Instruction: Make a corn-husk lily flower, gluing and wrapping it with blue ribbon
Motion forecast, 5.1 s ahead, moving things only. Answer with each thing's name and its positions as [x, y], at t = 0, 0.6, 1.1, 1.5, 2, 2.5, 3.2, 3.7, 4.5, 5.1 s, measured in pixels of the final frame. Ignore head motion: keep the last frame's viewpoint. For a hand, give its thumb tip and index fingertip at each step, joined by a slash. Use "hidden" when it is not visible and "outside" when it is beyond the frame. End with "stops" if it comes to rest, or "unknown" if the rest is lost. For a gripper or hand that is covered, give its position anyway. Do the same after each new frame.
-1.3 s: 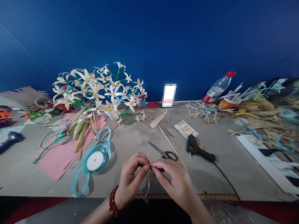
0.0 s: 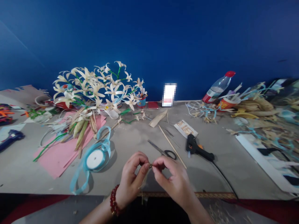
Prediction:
narrow greenish corn-husk strip: [149, 170] [150, 167] [154, 171] [153, 165] [152, 165] [151, 165] [149, 165] [148, 167] [149, 163] [150, 166]
left hand: [147, 164]/[150, 169] [148, 161]/[148, 169] [153, 168]/[154, 163] [153, 165]/[152, 161] [151, 163]/[154, 160] [149, 163]/[152, 162] [147, 163]/[150, 164] [147, 163]/[151, 165] [149, 167]/[153, 160] [149, 165]/[152, 167]
right hand: [156, 166]/[154, 169] [156, 167]/[152, 168] [157, 164]/[154, 165] [155, 161]/[154, 163] [157, 162]/[156, 162] [158, 163]/[153, 161] [155, 161]/[152, 160] [162, 154]/[153, 158] [153, 164]/[152, 167] [155, 166]/[154, 172]

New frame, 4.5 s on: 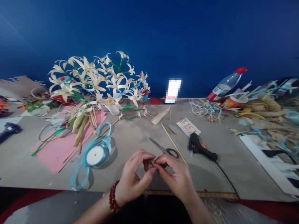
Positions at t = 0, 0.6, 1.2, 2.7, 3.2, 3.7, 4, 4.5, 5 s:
narrow greenish corn-husk strip: [152, 163] [154, 167] [153, 168] [153, 169] [159, 169] [164, 167] [159, 167] [157, 168] [158, 171]
left hand: [152, 167]/[156, 160] [152, 166]/[156, 167] [153, 168]/[153, 169] [146, 169]/[148, 171] [152, 169]/[157, 171] [154, 168]/[158, 166] [150, 166]/[155, 165] [154, 167]/[158, 168] [152, 172]/[160, 171]
right hand: [156, 164]/[155, 168] [159, 167]/[158, 172] [159, 168]/[159, 174] [160, 170]/[161, 179] [166, 171]/[166, 180] [173, 172]/[173, 179] [169, 173]/[167, 176] [160, 172]/[159, 179] [157, 170]/[158, 183]

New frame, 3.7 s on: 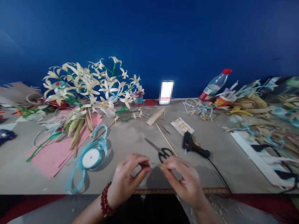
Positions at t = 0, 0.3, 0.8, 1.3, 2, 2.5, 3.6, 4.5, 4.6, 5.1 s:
narrow greenish corn-husk strip: [155, 164] [151, 164] [149, 166] [150, 169] [137, 172] [141, 176] [149, 168] [142, 166] stops
left hand: [147, 166]/[149, 164] [143, 164]/[147, 163] [146, 164]/[150, 166] [144, 169]/[151, 168] [136, 155]/[138, 163] [147, 165]/[146, 173] [149, 168]/[148, 175] [143, 160]/[143, 165] stops
right hand: [164, 168]/[164, 175] [160, 170]/[159, 172] [152, 169]/[151, 176] [149, 167]/[151, 180] [142, 189]/[143, 194] [148, 170]/[145, 169] [154, 166]/[152, 166] [166, 124]/[166, 120] [169, 124]/[169, 122] [156, 120]/[156, 116]

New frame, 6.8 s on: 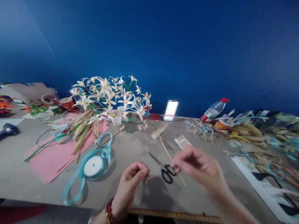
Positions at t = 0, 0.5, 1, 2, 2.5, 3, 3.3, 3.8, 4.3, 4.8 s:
thin pale corn-husk thread: [170, 168] [149, 180] [151, 180] [146, 182] [146, 184] [147, 182] [148, 182] [148, 186] [148, 185] [146, 187]
left hand: [146, 168]/[145, 173] [146, 171]/[145, 175] [148, 170]/[146, 173] [147, 169]/[146, 173] [147, 171]/[145, 175] [148, 172]/[147, 176] [148, 171]/[147, 171] [146, 168]/[147, 165] stops
right hand: [178, 154]/[180, 157] [155, 183]/[152, 184] [155, 183]/[152, 186] [152, 181]/[149, 184] [150, 182]/[149, 187] [152, 181]/[150, 188] [152, 181]/[151, 188] [152, 180]/[150, 185] [155, 185]/[153, 187] [154, 184]/[152, 190]

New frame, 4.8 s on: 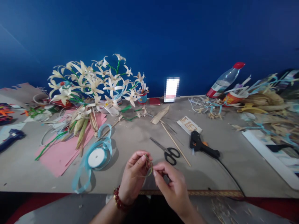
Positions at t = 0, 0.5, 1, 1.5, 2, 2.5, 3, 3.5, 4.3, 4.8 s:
narrow greenish corn-husk strip: [150, 167] [151, 166] [150, 167] [149, 167] [148, 167] [148, 167] [150, 167] [153, 167] [151, 154] [152, 151]
thin pale corn-husk thread: [145, 176] [146, 175] [146, 174] [148, 172] [148, 169] [149, 169] hidden hidden [154, 155] hidden
left hand: [146, 157]/[147, 154] [147, 158]/[148, 155] [146, 158]/[146, 157] [147, 159]/[147, 161] [146, 158]/[147, 160] [148, 160]/[146, 161] [148, 161]/[148, 163] [154, 163]/[154, 166] [152, 152]/[150, 155] [155, 152]/[152, 155]
right hand: [155, 171]/[154, 176] [157, 170]/[155, 176] [155, 170]/[154, 176] [155, 170]/[155, 177] [154, 167]/[153, 174] [153, 168]/[152, 173] [153, 168]/[153, 173] [156, 169]/[154, 172] [156, 157]/[154, 158] [155, 149]/[154, 150]

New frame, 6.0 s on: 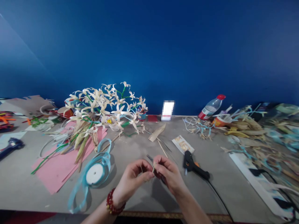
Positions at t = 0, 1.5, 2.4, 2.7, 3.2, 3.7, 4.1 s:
narrow greenish corn-husk strip: [153, 168] [151, 167] [149, 165] [150, 163] [148, 164] [148, 164] [147, 165]
thin pale corn-husk thread: [153, 171] [149, 172] [150, 168] [152, 168] [150, 167] [152, 178] [150, 175]
left hand: [154, 171]/[152, 173] [147, 171]/[147, 173] [147, 168]/[148, 171] [147, 167]/[148, 167] [145, 168]/[148, 170] [145, 169]/[148, 175] [146, 172]/[148, 174]
right hand: [154, 164]/[155, 166] [151, 162]/[152, 165] [150, 161]/[151, 164] [151, 159]/[152, 163] [151, 159]/[150, 162] stops

